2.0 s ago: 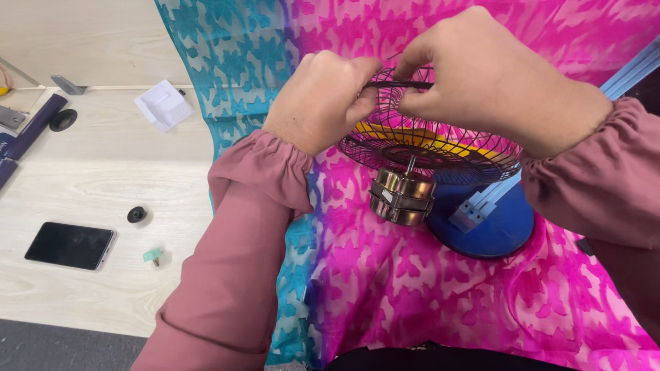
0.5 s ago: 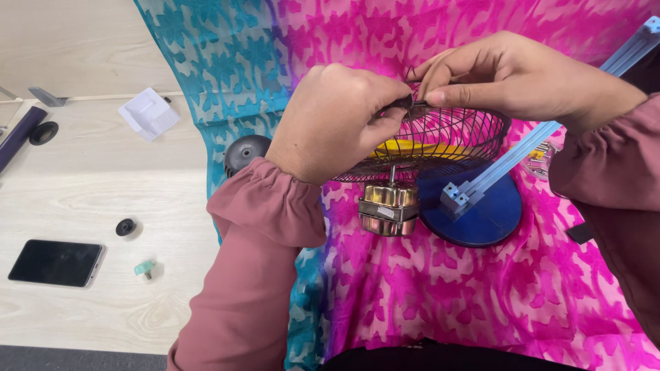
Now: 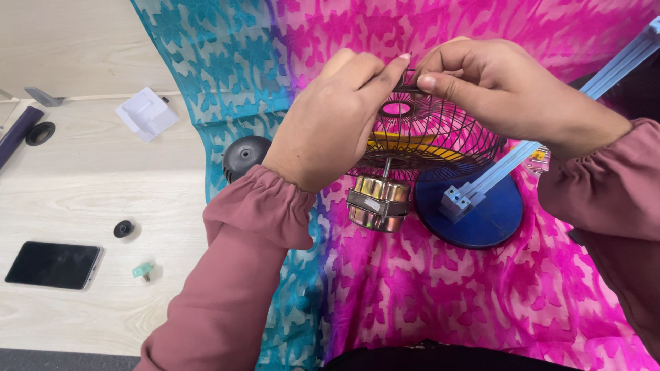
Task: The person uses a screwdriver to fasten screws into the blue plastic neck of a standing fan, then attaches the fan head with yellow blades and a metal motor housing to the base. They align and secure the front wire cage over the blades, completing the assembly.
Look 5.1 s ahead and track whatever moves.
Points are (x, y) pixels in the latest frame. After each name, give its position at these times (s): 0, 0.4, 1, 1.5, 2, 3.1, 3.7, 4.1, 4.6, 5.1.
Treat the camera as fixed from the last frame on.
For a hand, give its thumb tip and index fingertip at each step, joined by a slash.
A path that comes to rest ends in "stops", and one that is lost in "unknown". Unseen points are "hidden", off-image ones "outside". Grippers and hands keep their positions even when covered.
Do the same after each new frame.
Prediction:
fan head with black wire cage, yellow blades and metal motor: (402, 142) (399, 146) (397, 125) (406, 115) (426, 118) (423, 134) stops
left hand: (378, 99)/(406, 60) (386, 108)/(390, 79) (403, 101)/(406, 74) (413, 25)/(404, 3) (352, 60)/(348, 39) (339, 79)/(332, 63) (329, 94)/(327, 80) (313, 94)/(324, 86) (331, 75)/(335, 77) (326, 69)/(344, 76)
right hand: (431, 84)/(415, 90) (426, 87)/(413, 88) (540, 118)/(461, 103) (534, 122)/(434, 114) (533, 108)/(490, 96) (526, 117)/(481, 103) (520, 108)/(484, 111) (518, 110)/(482, 112) (534, 111)/(483, 103) (529, 105)/(481, 93)

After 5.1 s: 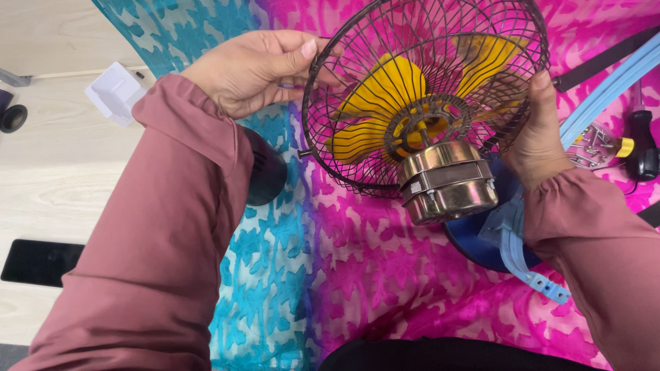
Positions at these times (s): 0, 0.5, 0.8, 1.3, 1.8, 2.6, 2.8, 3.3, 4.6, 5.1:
fan head with black wire cage, yellow blades and metal motor: (427, 113) (423, 116) (421, 114) (424, 117) (432, 106) (354, 91) (358, 90) (384, 80) (379, 131) (380, 130)
left hand: (314, 48)/(336, 55) (311, 71)/(325, 85) (315, 77)/(328, 82) (293, 23)/(314, 48) (386, 120)/(344, 51) (297, 147)/(283, 124) (302, 151)/(289, 124) (334, 141)/(322, 131) (356, 97)/(346, 77) (335, 88)/(328, 72)
right hand: (547, 77)/(492, 64) (531, 74)/(481, 71) (531, 72)/(484, 69) (538, 71)/(480, 60) (549, 66)/(488, 52) (449, 129)/(434, 69) (449, 122)/(445, 51) (452, 98)/outside (413, 147)/(364, 47) (413, 146)/(370, 38)

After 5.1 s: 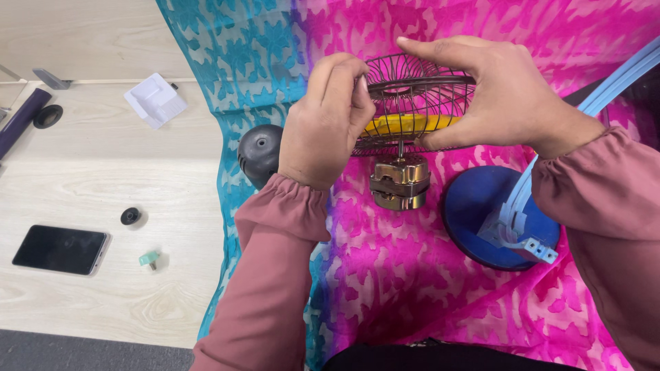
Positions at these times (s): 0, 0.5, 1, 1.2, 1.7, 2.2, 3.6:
fan head with black wire cage, yellow blades and metal motor: (402, 126) (400, 116) (404, 111) (401, 119) (400, 124) (403, 122) (393, 133)
left hand: (363, 83)/(360, 68) (376, 106)/(359, 57) (442, 102)/outside (435, 148)/outside (417, 138)/(401, 7) (411, 131)/(426, 23) (404, 135)/(380, 32)
right hand: (430, 144)/(401, 40) (437, 129)/(419, 32) (455, 102)/outside (444, 126)/(439, 22) (446, 125)/(431, 31) (448, 121)/(429, 33) (444, 127)/(422, 33)

